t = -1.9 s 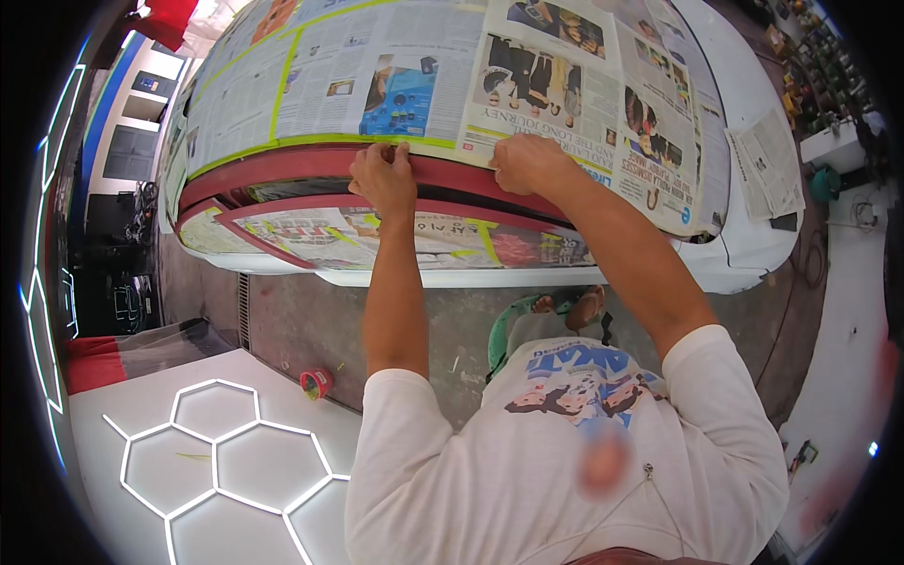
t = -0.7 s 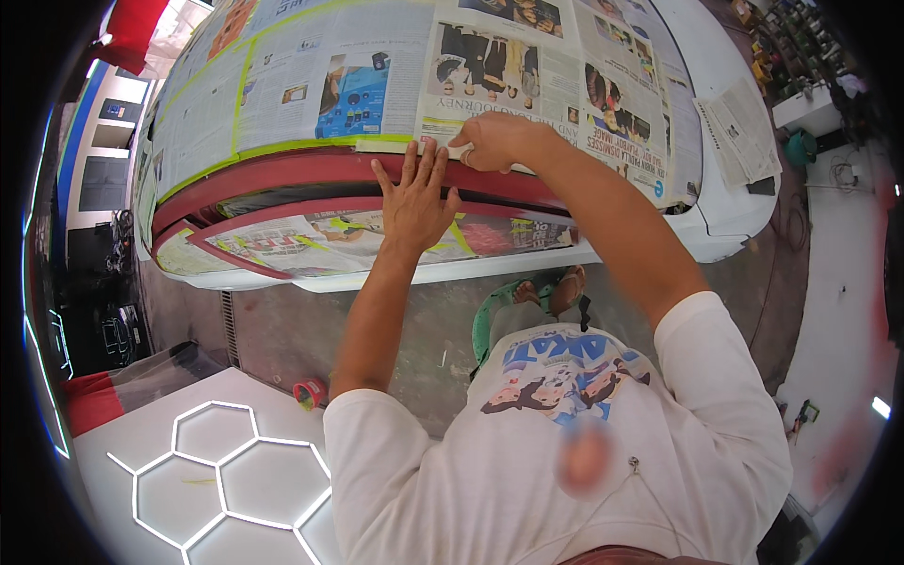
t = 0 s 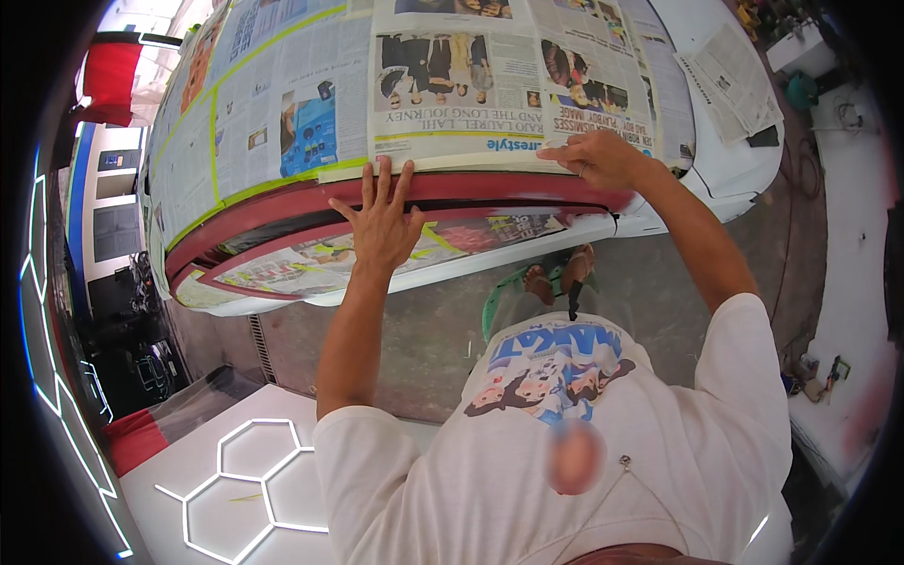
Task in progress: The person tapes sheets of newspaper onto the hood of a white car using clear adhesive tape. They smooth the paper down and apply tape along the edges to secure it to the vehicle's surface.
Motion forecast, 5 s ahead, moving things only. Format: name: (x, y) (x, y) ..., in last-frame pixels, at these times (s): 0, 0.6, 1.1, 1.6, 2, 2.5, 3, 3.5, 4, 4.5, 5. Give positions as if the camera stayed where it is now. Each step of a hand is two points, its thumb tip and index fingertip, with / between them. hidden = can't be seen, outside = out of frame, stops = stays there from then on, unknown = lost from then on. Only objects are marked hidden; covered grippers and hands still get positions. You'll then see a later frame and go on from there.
roll of cream masking tape: (576, 153) hidden hidden hidden hidden hidden (620, 149) (664, 171) (659, 175) stops
left hand: (409, 210)/(406, 164) (411, 210)/(411, 164) (411, 212)/(409, 164) (409, 213)/(407, 165) (430, 187)/(414, 155) (502, 192)/(497, 152) (528, 201)/(520, 150) (518, 204)/(519, 156) unknown
right hand: (568, 163)/(537, 154) (551, 166)/(531, 162) (564, 163)/(538, 162) (552, 170)/(532, 167) (550, 169)/(534, 166) (549, 169)/(540, 168) (600, 149)/(588, 139) (645, 168)/(647, 160) (632, 174)/(643, 175) (629, 177)/(636, 178) (629, 175)/(636, 176)

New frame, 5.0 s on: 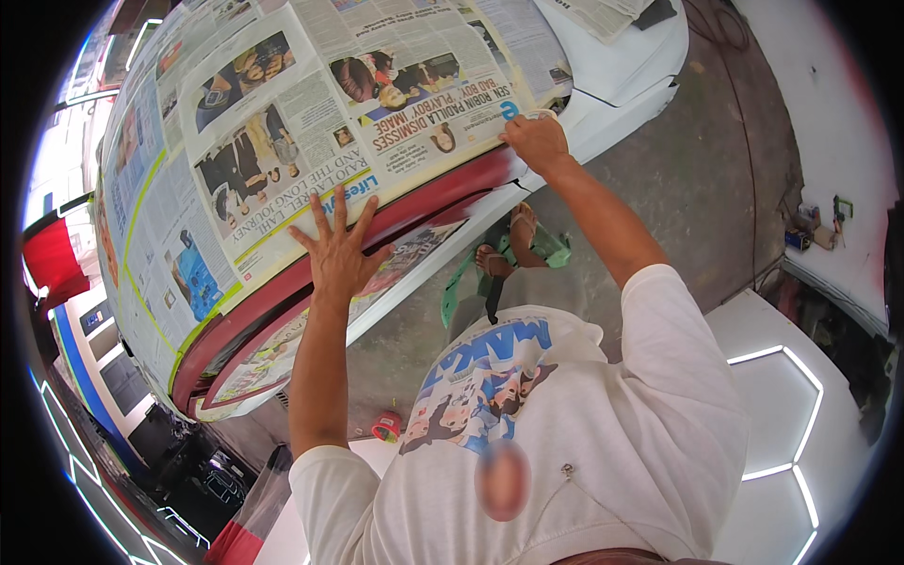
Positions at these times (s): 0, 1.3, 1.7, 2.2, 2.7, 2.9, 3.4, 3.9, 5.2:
roll of cream masking tape: (537, 123) (531, 124) (530, 127) (533, 128) (539, 128) (531, 129) (532, 129) (537, 120) (565, 103)
left hand: (388, 250)/(373, 200) (395, 226)/(363, 190) (490, 186)/(485, 151) (464, 150)/(464, 117) (416, 92)/(402, 57) (383, 93)/(366, 64) (395, 89)/(381, 58) (498, 177)/(493, 135) (513, 178)/(501, 135)
right hand: (505, 137)/(514, 133) (502, 134)/(513, 134) (502, 137)/(513, 138) (500, 139)/(514, 140) (500, 141)/(517, 141) (502, 140)/(514, 140) (500, 140)/(515, 141) (506, 133)/(520, 130) (547, 117)/(544, 119)

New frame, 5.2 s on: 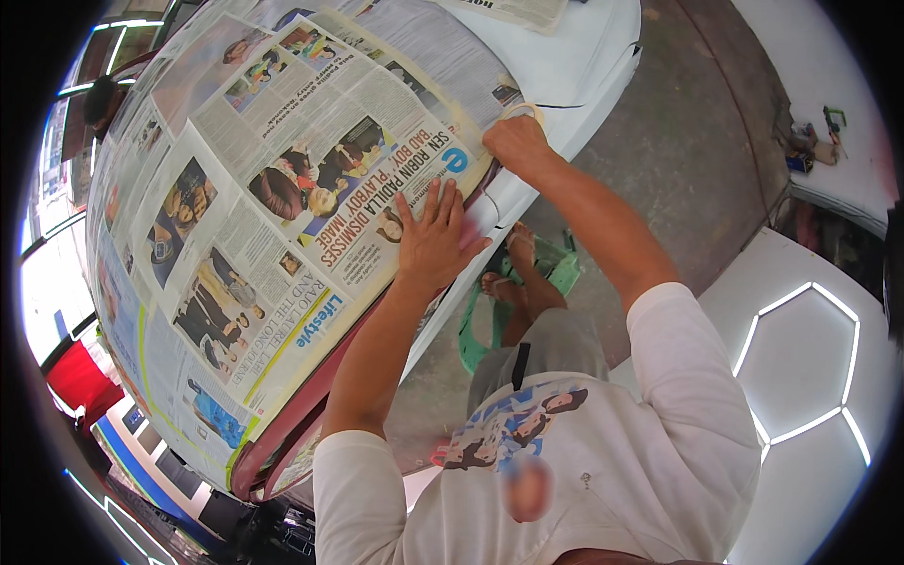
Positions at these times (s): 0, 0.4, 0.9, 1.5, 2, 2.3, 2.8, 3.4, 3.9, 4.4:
roll of cream masking tape: (520, 121) (525, 122) (528, 132) (657, 195) (634, 298) (634, 296) (636, 292) (634, 291) (645, 314) (617, 257)
left hand: (484, 235)/(459, 188) (501, 189)/(488, 153) (503, 196)/(485, 154) (509, 191)/(492, 155) (500, 184)/(487, 151) (488, 158)/(478, 119) (397, 174)/(368, 137) (279, 181)/(250, 163) (238, 142)/(212, 133) (374, 264)/(353, 229)
right hand: (505, 144)/(502, 147) (502, 148)/(499, 144) (504, 159)/(506, 158) (644, 186)/(646, 183) (619, 279)/(621, 276) (622, 279)/(624, 277) (626, 281)/(628, 280) (625, 280)/(627, 278) (631, 299)/(633, 299) (627, 242)/(627, 232)

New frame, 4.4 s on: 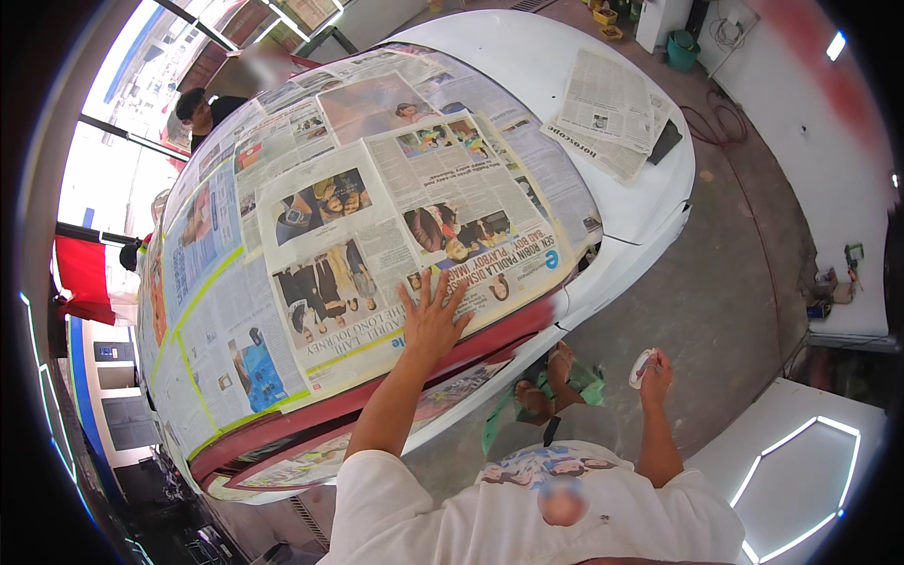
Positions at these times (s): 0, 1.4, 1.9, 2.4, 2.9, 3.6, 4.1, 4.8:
roll of cream masking tape: (644, 369) (482, 385) (458, 395) (399, 399) (332, 387) (298, 365) (298, 348) (286, 307)
left hand: (469, 314)/(462, 283) (468, 384)/(461, 369) (435, 383)/(428, 372) (377, 398)/(364, 386) (356, 400)/(347, 389) (326, 399)/(322, 391) (334, 397)/(335, 396) (322, 384)/(326, 386)
right hand: (654, 356)/(655, 349) (479, 395)/(466, 380) (453, 416)/(437, 369) (406, 410)/(388, 378) (357, 405)/(344, 406) (324, 377)/(314, 379) (317, 363)/(313, 355) (297, 334)/(290, 320)

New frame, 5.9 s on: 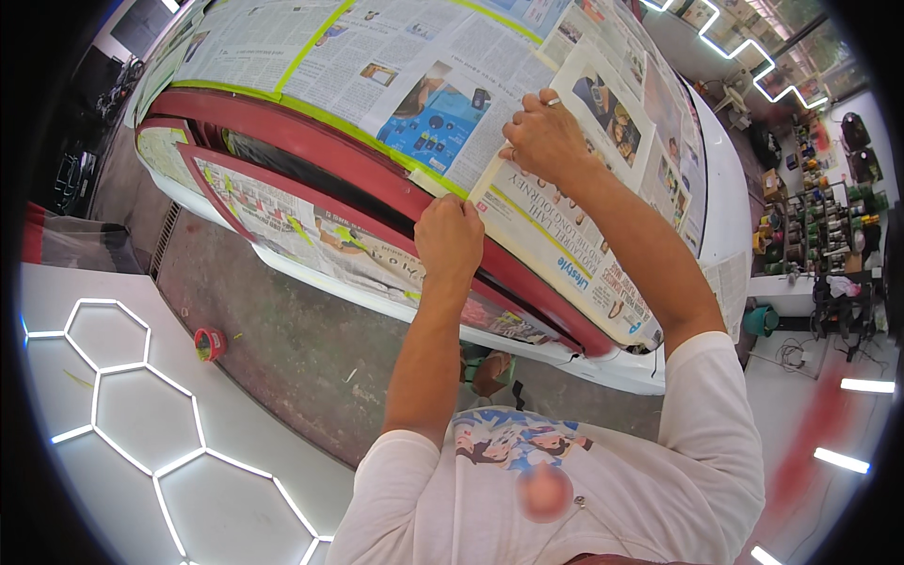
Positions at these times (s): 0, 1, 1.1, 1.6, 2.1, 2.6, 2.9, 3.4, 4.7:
roll of cream masking tape: (534, 133) (535, 127) (535, 125) (531, 126) (546, 106) (606, 57) (582, 60) (574, 58) (612, 35)
left hand: (468, 204)/(461, 210) (509, 236)/(487, 184) (505, 234)/(486, 180) (480, 267)/(470, 209) (511, 223)/(495, 165) (507, 231)/(491, 170) (508, 233)/(495, 174) (509, 233)/(502, 177) unknown
right hand: (507, 153)/(520, 139) (507, 151)/(521, 138) (505, 150)/(520, 138) (504, 150)/(515, 140) (522, 133)/(544, 126) (575, 77)/(592, 68) (557, 78)/(572, 67) (551, 80)/(567, 71) (587, 45)/(599, 39)

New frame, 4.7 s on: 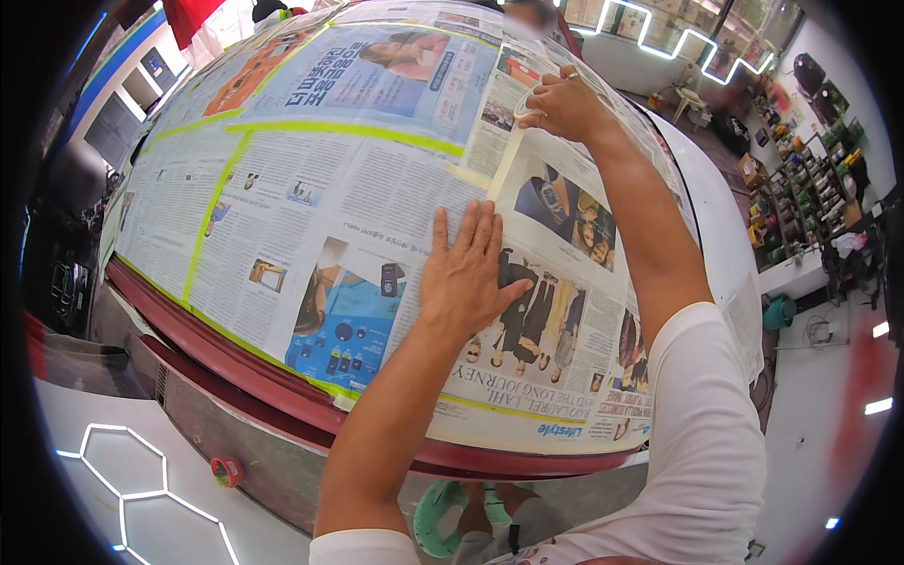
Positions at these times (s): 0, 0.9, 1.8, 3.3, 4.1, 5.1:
roll of cream masking tape: (551, 102) (535, 95) (532, 89) (537, 84) stops
right hand: (523, 125)/(537, 110) (529, 115)/(547, 101) (524, 109)/(535, 101) (528, 104)/(531, 99) stops

